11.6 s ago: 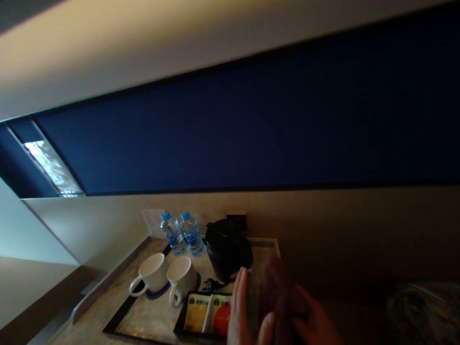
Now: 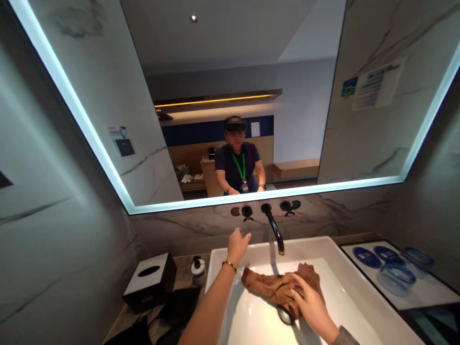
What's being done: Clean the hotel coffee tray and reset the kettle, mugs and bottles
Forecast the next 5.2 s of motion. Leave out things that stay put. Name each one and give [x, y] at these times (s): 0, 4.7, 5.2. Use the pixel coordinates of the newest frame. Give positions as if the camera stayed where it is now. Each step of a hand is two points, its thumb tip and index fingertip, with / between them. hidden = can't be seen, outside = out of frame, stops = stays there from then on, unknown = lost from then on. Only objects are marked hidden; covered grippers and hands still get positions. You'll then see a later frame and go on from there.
left hand: [248, 237]/[242, 233] [285, 258]/[286, 269] [280, 264]/[277, 269]

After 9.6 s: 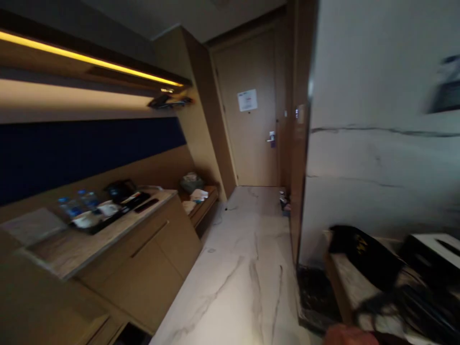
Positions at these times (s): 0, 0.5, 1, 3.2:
brown cleaning cloth: hidden [157, 243] [127, 229] [62, 258]

